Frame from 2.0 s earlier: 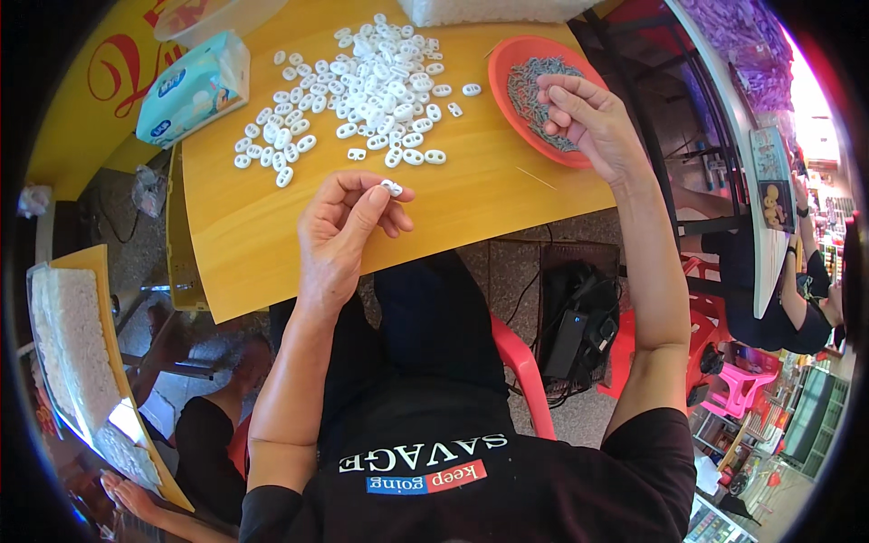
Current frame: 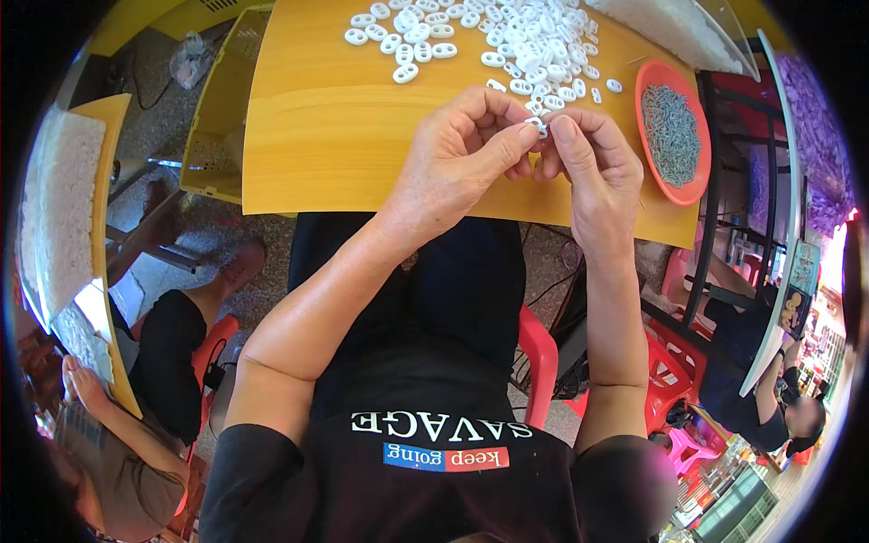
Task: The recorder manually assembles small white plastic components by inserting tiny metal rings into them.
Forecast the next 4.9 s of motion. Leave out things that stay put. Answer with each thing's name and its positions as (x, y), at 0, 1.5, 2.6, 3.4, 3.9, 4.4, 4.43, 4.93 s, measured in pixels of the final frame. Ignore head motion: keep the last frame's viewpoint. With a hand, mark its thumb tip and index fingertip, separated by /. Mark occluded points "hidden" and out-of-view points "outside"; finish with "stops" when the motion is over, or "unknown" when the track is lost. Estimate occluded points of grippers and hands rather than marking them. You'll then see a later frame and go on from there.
small white plastic insert: (538, 126) (534, 128) (517, 117) (488, 133) (495, 132) (502, 131) stops
white oval plastic shell: hidden hidden (554, 120) (526, 111) (519, 123) (524, 123) (523, 123) (506, 121)
tiny metal pin: (546, 125) (546, 129) hidden (499, 130) (504, 131) (509, 133) (510, 134) hidden
right hand: (561, 126)/(549, 119) (572, 130)/(564, 111) (569, 107)/(564, 97) (543, 112)/(534, 103) (538, 127)/(528, 115) (543, 126)/(533, 110) (542, 127)/(531, 109) (524, 129)/(518, 112)

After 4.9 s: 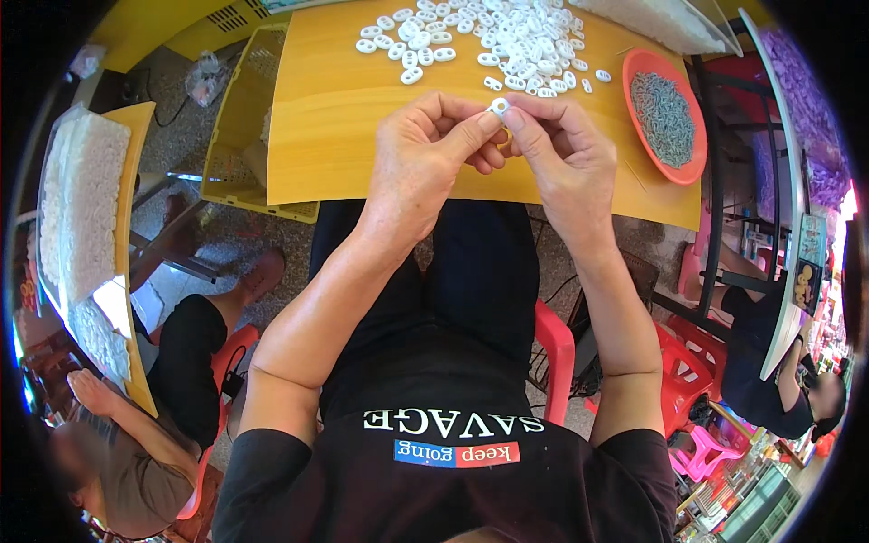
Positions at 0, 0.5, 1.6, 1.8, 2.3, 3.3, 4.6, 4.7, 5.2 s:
small white plastic insert: (496, 115) (476, 125) hidden hidden hidden hidden hidden hidden hidden
white oval plastic shell: (500, 109) (477, 120) hidden hidden hidden hidden hidden hidden hidden
small white plastic insert: (493, 83) (493, 83) (493, 83) (493, 83) (493, 83) (484, 113) (482, 123) stops
white oval plastic shell: hidden hidden hidden hidden hidden hidden (549, 121) (547, 122) (533, 82)
left hand: (498, 113)/(494, 118) (479, 135)/(497, 109) (260, 93)/(243, 64) (375, 113)/(375, 79) (412, 112)/(421, 89) (478, 116)/(482, 113) (472, 123)/(475, 118) stops
right hand: (516, 114)/(511, 101) (504, 123)/(498, 75) (524, 92)/(522, 80) (498, 84)/(498, 75) (504, 77)/(504, 72) (502, 118)/(497, 120) (553, 132)/(559, 122) (559, 132)/(565, 123) (673, 112)/(674, 109)

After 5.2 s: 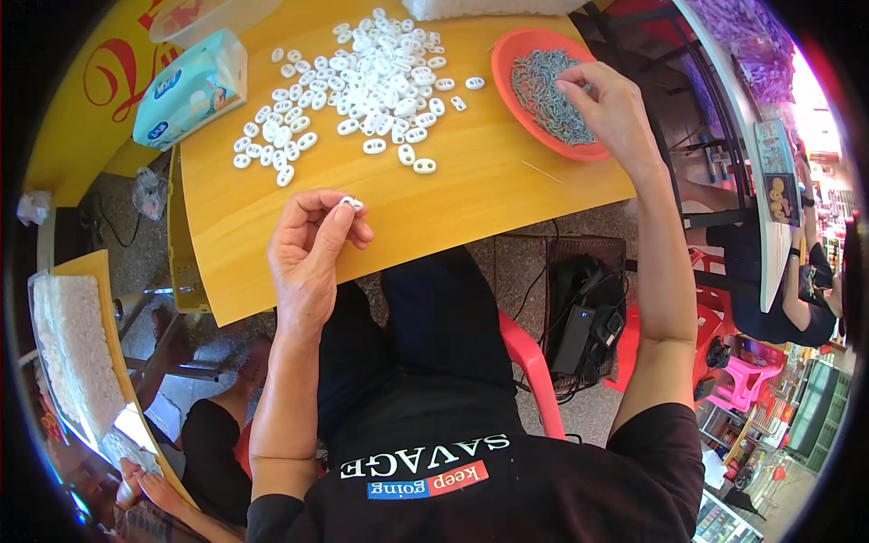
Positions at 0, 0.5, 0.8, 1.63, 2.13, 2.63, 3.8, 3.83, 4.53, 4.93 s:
right hand: (565, 85)/(567, 79) (542, 93)/(545, 84) (538, 89)/(540, 82) (373, 173)/(373, 172) (368, 176)/(368, 173) (367, 180)/(369, 174) (377, 190)/(371, 178) (378, 190)/(373, 178) (371, 192)/(376, 190) (384, 191)/(381, 177)

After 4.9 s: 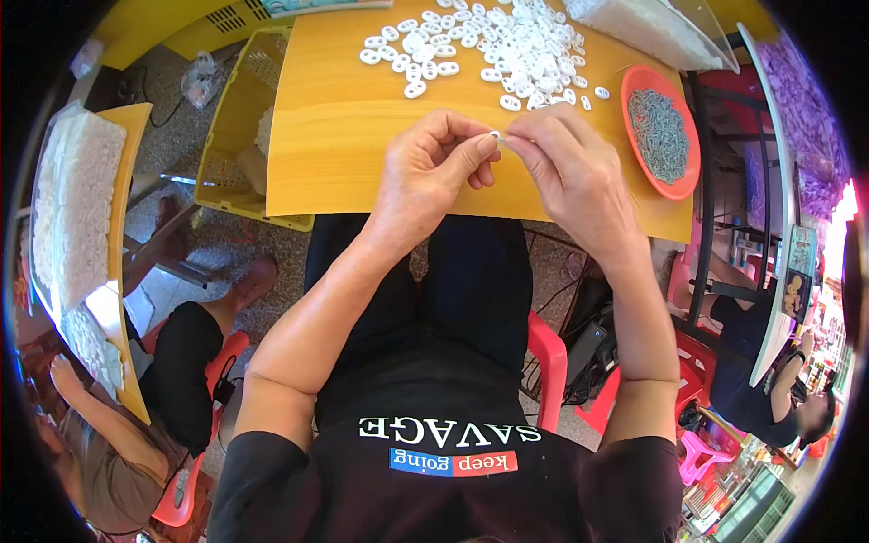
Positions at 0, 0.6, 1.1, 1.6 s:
right hand: (520, 145)/(525, 132) (509, 150)/(512, 151) (525, 108)/(524, 98) (520, 105)/(519, 95)

